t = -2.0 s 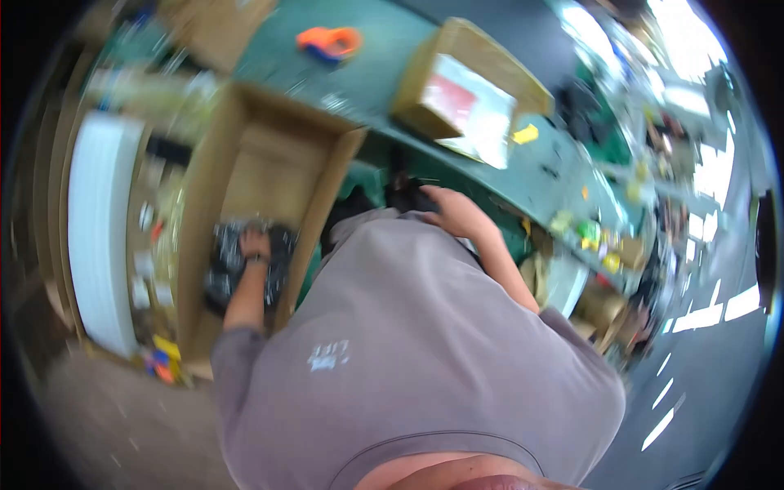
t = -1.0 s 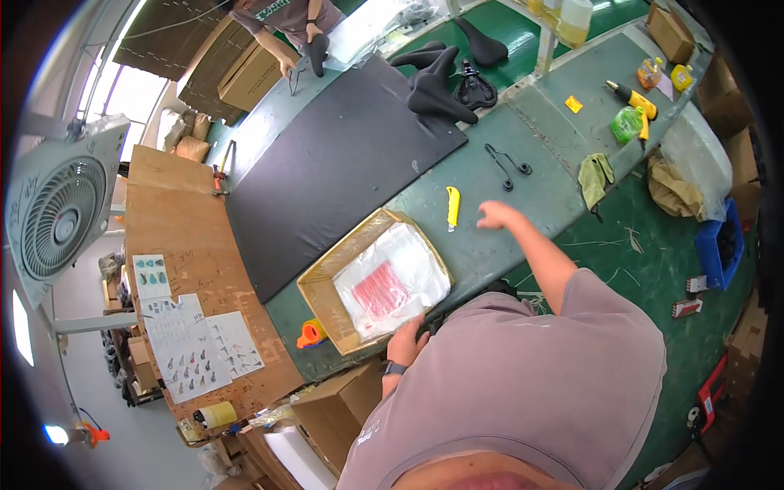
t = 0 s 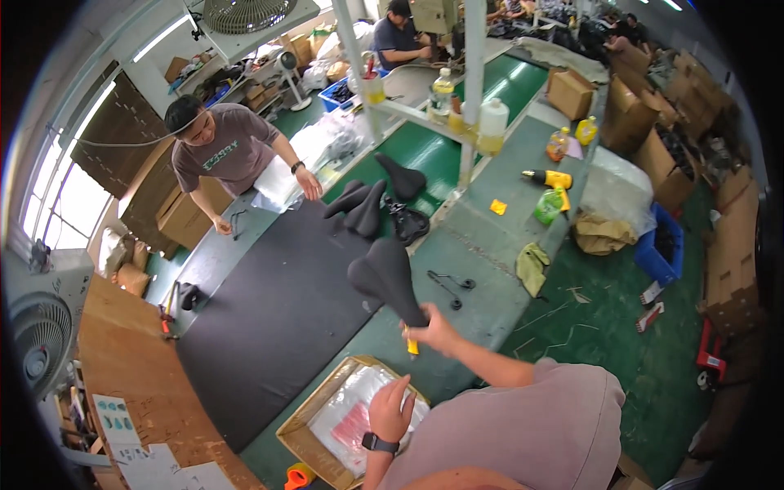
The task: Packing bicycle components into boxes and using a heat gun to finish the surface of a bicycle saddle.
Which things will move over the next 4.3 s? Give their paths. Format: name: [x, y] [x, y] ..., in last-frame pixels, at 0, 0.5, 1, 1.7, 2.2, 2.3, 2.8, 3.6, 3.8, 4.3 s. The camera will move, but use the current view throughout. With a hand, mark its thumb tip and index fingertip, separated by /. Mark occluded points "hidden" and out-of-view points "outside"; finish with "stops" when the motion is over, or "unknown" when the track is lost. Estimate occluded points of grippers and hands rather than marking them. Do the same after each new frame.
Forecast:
black bicycle saddle: [388, 277] [424, 402] [408, 433] [447, 411] [451, 383] [433, 378] [388, 404] [353, 332] [303, 337] [259, 401]
clear plastic bag: hidden hidden hidden hidden hidden hidden [368, 408] [348, 321] [303, 323] [257, 395]
clear plastic bag: hidden hidden hidden hidden hidden hidden hidden [383, 259] [376, 238] [376, 238]
left hand: [417, 396]/[410, 378] [395, 363]/[388, 338] [407, 439]/[366, 399] [389, 384]/[383, 388] [390, 387]/[393, 388] [390, 391]/[393, 389] [364, 417]/[364, 417] [372, 341]/[375, 342] [314, 342]/[317, 342] [339, 308]/[307, 292]
right hand: [408, 322]/[409, 319] [455, 398]/[436, 434] [453, 429]/[417, 447] [459, 442]/[462, 427] [460, 414]/[468, 403] [446, 416]/[453, 391] [420, 407]/[395, 396] [405, 374]/[401, 356] [424, 352]/[417, 342] [438, 244]/[432, 222]

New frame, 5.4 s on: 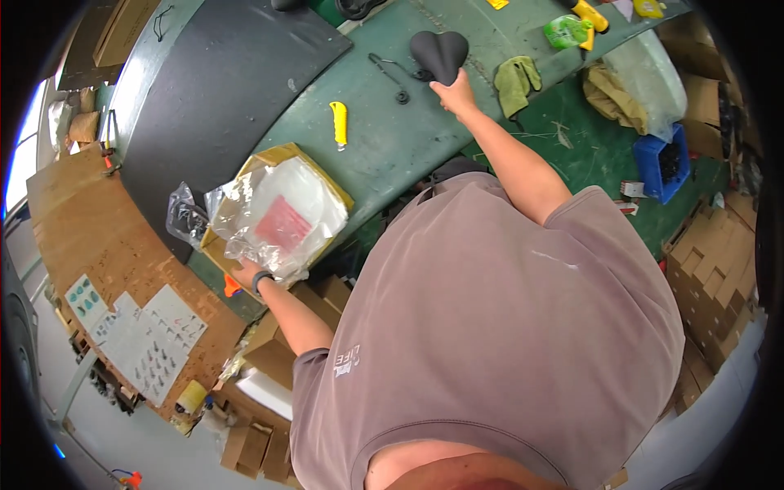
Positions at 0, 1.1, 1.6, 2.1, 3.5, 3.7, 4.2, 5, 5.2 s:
black bicycle saddle: [440, 55] [433, 70] [436, 79] [456, 101] [457, 101] [456, 104] [459, 109] [454, 109] [459, 104]
yellow and black heat gun: [588, 13] [598, 15] [672, 72] [597, 102] [554, 87] [568, 89] [561, 102] [537, 101] [545, 109]
clear plastic bag: [250, 213] [271, 220] stops
left hand: [240, 252]/[230, 264] [462, 95]/[428, 69] [481, 94]/[439, 88] [441, 121]/[429, 98] [453, 93]/[437, 77] [468, 79]/[455, 67] [435, 70]/[444, 76] [422, 109]/[424, 116] [448, 117]/[440, 119]
right hand: [433, 83]/[461, 68] [592, 20]/[600, 33] [657, 74]/[654, 74] [592, 129]/[592, 123] [542, 113]/[544, 109] [556, 118]/[559, 115] [552, 130]/[553, 126] [537, 131]/[539, 124] [543, 138]/[547, 127]

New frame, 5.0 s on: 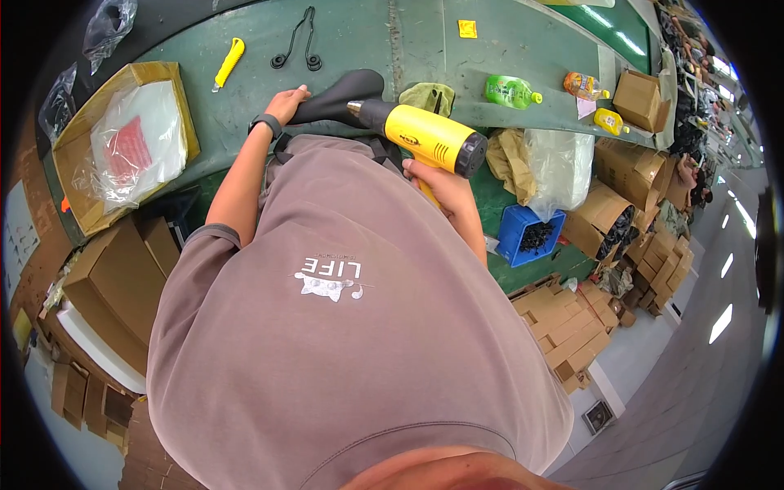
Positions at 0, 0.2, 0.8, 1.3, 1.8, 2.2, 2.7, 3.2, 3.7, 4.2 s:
black bicycle saddle: [343, 98] [350, 97] [354, 93] [350, 96] [345, 95] [356, 92] [351, 91] [332, 87] stops
yellow and black heat gun: [425, 135] [428, 147] [454, 157] [440, 144] [431, 143] [453, 177] [466, 171] [444, 138] [428, 134] [409, 148]
left hand: [308, 86]/[308, 93] [327, 105]/[320, 104] [326, 94]/[322, 100] [320, 94]/[314, 95] [312, 84]/[311, 98] [333, 85]/[331, 99] [325, 76]/[327, 88] [284, 73]/[277, 71] [291, 64]/[276, 54] [297, 63]/[281, 50]
right hand: [407, 163]/[414, 157] [409, 173]/[420, 163] [427, 177]/[431, 174] [416, 164]/[422, 161] [410, 170]/[421, 158] [431, 206]/[444, 185] [439, 195]/[446, 182] [422, 163]/[428, 156] [410, 159]/[415, 156] [399, 170]/[413, 150]

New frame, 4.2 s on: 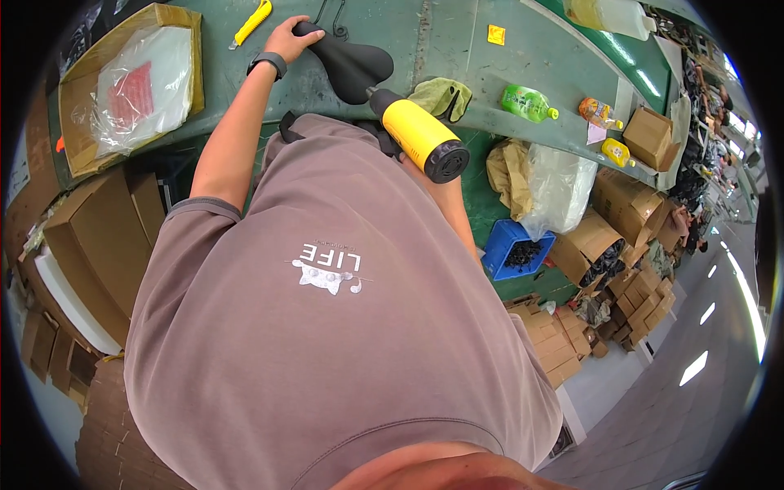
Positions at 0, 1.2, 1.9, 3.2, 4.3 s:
black bicycle saddle: [352, 65] [349, 66] [356, 69] [371, 78] [375, 78]
yellow and black heat gun: [419, 135] [405, 116] [433, 125] [467, 138] [454, 160]
left hand: [321, 33]/[307, 18] [334, 36]/[317, 14] [333, 37]/[308, 12] [352, 118]/[330, 106] [344, 36]/[344, 43]
right hand: [405, 156]/[423, 138] [394, 140]/[405, 120] [414, 155]/[426, 139] [443, 158]/[446, 153] [426, 185]/[436, 173]

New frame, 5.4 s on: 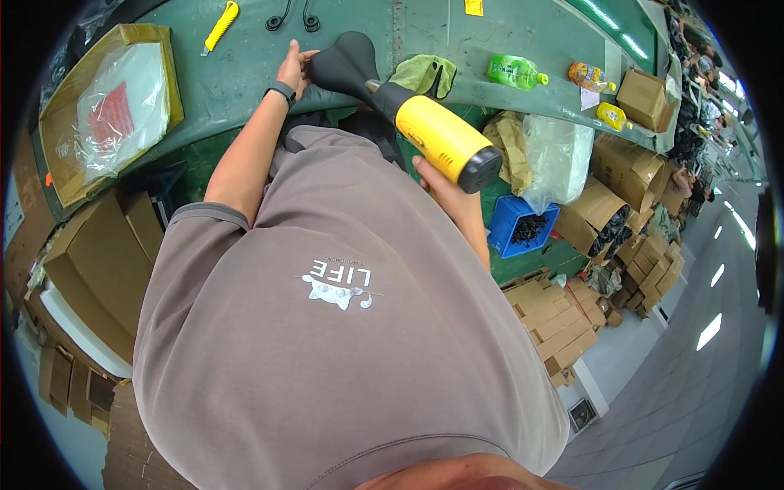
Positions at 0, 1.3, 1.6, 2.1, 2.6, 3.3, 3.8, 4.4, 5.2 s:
black bicycle saddle: [347, 67] [350, 69] [349, 69] [351, 72] [349, 69] [346, 72] [347, 67] [365, 59] [352, 61]
yellow and black heat gun: [439, 135] [439, 150] [442, 157] [440, 165] [433, 150] [432, 112] [436, 129] [462, 117] [467, 85]
left hand: [293, 42]/[320, 51] [299, 38]/[324, 52] [295, 41]/[321, 52] [297, 43]/[322, 52] [298, 44]/[323, 51] [302, 43]/[328, 53] [300, 43]/[323, 49] [358, 91]/[327, 54] [297, 76]/[283, 58]
right hand: [416, 165]/[428, 148] [417, 176]/[426, 166] [422, 183]/[435, 165] [417, 186]/[428, 166] [411, 178]/[424, 156] [404, 144]/[411, 133] [412, 163]/[421, 146] [441, 146]/[448, 133] [445, 106]/[448, 108]

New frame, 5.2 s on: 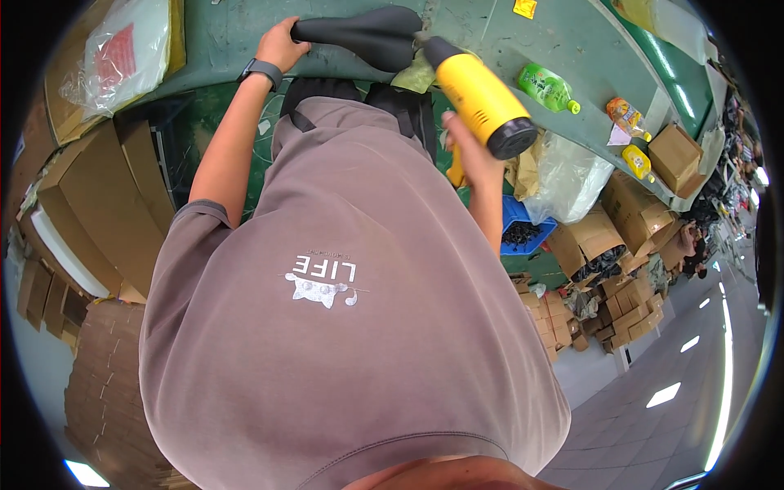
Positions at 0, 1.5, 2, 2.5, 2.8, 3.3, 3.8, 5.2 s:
black bicycle saddle: [370, 34] [374, 37] [378, 36] [370, 27] [360, 28] [356, 30] [351, 25] [349, 23]
yellow and black heat gun: [479, 98] [458, 110] [446, 141] [414, 118] [412, 106] [439, 89] [426, 88] [418, 80]
left hand: [306, 41]/[296, 18] [314, 57]/[315, 32] [321, 57]/[322, 32] [319, 53]/[318, 26] [302, 53]/[307, 27] [301, 53]/[308, 26] [285, 40]/[302, 16] outside/[307, 3]
right hand: [446, 116]/[451, 117] [423, 125]/[429, 123] [411, 155]/[422, 150] [389, 137]/[398, 135] [390, 124]/[403, 116] [397, 111]/[408, 108] [397, 110]/[408, 105] [388, 109]/[400, 93]

